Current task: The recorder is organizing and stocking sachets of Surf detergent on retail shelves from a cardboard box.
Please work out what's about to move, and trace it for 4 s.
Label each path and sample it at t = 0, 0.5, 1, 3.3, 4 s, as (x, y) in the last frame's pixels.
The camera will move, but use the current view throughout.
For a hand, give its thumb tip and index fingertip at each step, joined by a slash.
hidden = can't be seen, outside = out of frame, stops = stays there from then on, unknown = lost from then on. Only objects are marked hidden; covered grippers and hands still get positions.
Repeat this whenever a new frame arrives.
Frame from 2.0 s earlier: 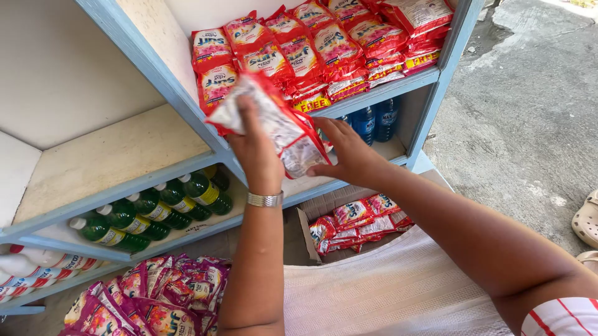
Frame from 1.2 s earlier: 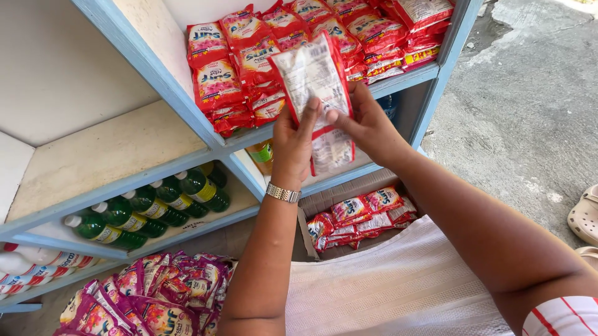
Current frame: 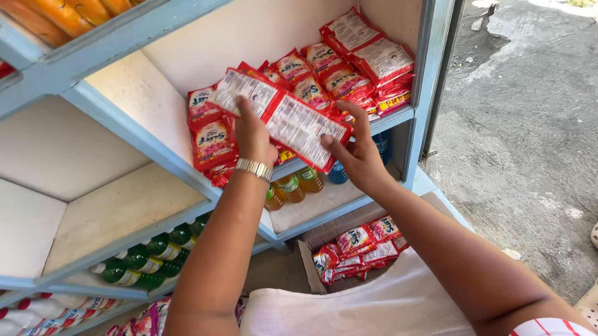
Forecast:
red Surf sachet strip: (278, 114) (336, 60) (337, 72) hidden hidden
red Surf sachet strip: (355, 240) (355, 240) (355, 240) (355, 240) (391, 235)
left hand: (238, 97)/(258, 96) (305, 27)/(313, 47) (305, 50)/(290, 61) (369, 147)/(363, 138) (391, 226)/(401, 241)
right hand: (325, 139)/(337, 106) (356, 112)/(365, 87) (352, 114)/(358, 85) (419, 116)/(425, 122) (426, 235)/(431, 227)

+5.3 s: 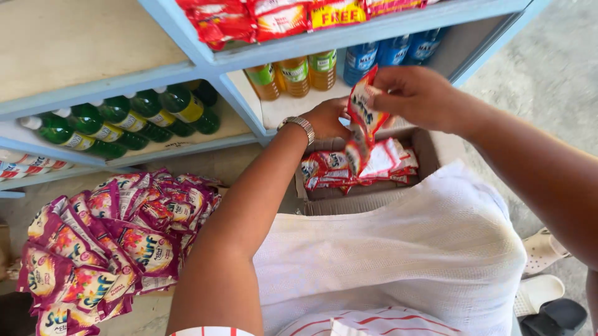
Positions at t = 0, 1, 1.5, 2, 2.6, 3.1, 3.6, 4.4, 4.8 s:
red Surf sachet strip: (363, 121) (329, 104) (310, 150) (325, 123) (356, 116) (358, 118) (358, 117) (348, 133) (374, 109)
left hand: (352, 141)/(371, 102) (300, 107)/(303, 44) (319, 67)/(323, 33) (323, 60)/(323, 24) (321, 65)/(316, 23) (323, 66)/(326, 28) (328, 61)/(324, 28) (332, 48)/(331, 41) (383, 107)/(377, 76)
right hand: (371, 103)/(378, 105) outside (403, 75)/(405, 73) (384, 54)/(369, 93) (383, 37)/(397, 13) (383, 51)/(377, 11) (381, 48)/(383, 11) (367, 68)/(371, 49) (381, 51)/(384, 40)

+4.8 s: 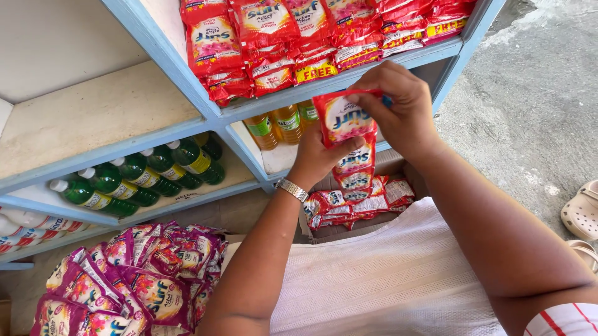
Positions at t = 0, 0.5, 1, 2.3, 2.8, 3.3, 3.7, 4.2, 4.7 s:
red Surf sachet strip: (350, 140) (345, 127) (328, 143) (255, 122) (240, 127) (253, 119) (309, 117) (316, 119) (252, 126)
left hand: (364, 142)/(356, 120) (353, 129)/(351, 113) (313, 106)/(326, 105) (192, 95)/(192, 83) (146, 104)/(148, 93) (188, 96)/(192, 87) (276, 97)/(280, 91) (299, 102)/(302, 96) (169, 99)/(170, 82)
right hand: (354, 103)/(354, 96) (347, 104)/(343, 92) (338, 105)/(335, 111) (330, 132)/(323, 137) (342, 170)/(332, 151) (352, 135)/(340, 129) (377, 98)/(353, 89) (373, 100)/(355, 103) (355, 175)/(348, 157)

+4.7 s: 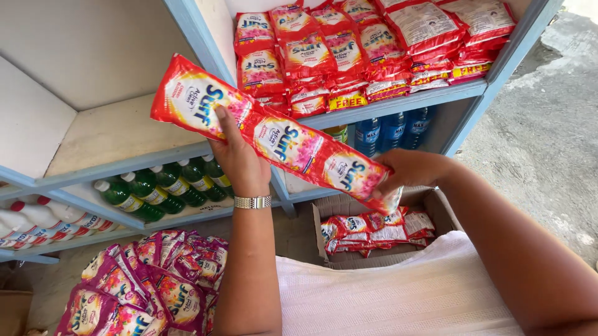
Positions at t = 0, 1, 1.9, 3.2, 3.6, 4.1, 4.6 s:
red Surf sachet strip: (282, 142) (275, 158) (360, 153) (371, 155) (345, 139) (342, 157) (356, 143)
left hand: (217, 113)/(218, 100) (169, 132)/(171, 124) (346, 136)/(355, 132) (384, 150)/(370, 130) (343, 127)/(345, 121) (317, 119)/(325, 119) (341, 127)/(345, 126)
right hand: (372, 194)/(366, 178) (389, 199)/(384, 191) (382, 140)/(369, 122) (378, 119)/(367, 115) (354, 153)/(349, 130) (346, 161)/(343, 142) (358, 146)/(354, 133)

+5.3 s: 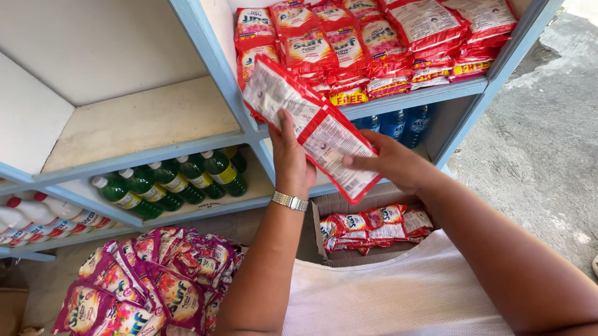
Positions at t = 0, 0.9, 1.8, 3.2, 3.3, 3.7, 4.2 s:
red Surf sachet strip: (310, 126) (308, 143) (305, 133) (426, 184) (428, 178) (430, 139) (407, 52)
left hand: (281, 112)/(285, 101) (262, 137)/(283, 119) (267, 113)/(270, 103) (408, 226)/(428, 226) (410, 224)/(426, 224) (404, 199)/(368, 142) (381, 165)/(379, 138)
right hand: (344, 165)/(346, 138) (348, 166)/(348, 132) (355, 172)/(355, 150) (440, 128)/(410, 143) (456, 123)/(419, 133) (462, 82)/(423, 98) outside/(398, 18)

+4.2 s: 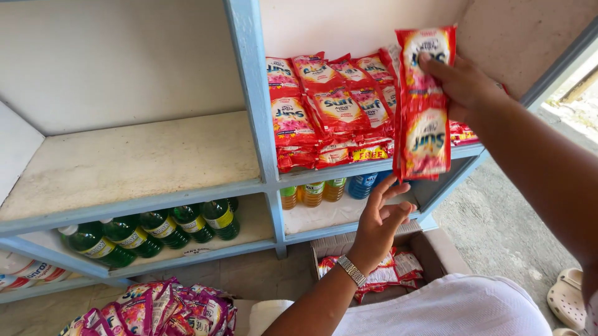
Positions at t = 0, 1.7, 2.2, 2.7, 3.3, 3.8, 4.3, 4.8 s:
red Surf sachet strip: (423, 103) (393, 95) hidden hidden hidden hidden hidden hidden
red Surf sachet strip: (360, 265) (360, 265) (360, 265) (360, 265) (360, 265) (356, 238) (362, 225) (371, 204)
left hand: (405, 207)/(397, 179) (415, 136)/(414, 107) (405, 128)/(397, 126) (409, 142)/(412, 124) (354, 216)/(360, 206) (343, 220)/(348, 207) (342, 229)/(345, 216) (340, 239)/(342, 223)
right hand: (419, 56)/(415, 72) (354, 104)/(346, 88) unknown

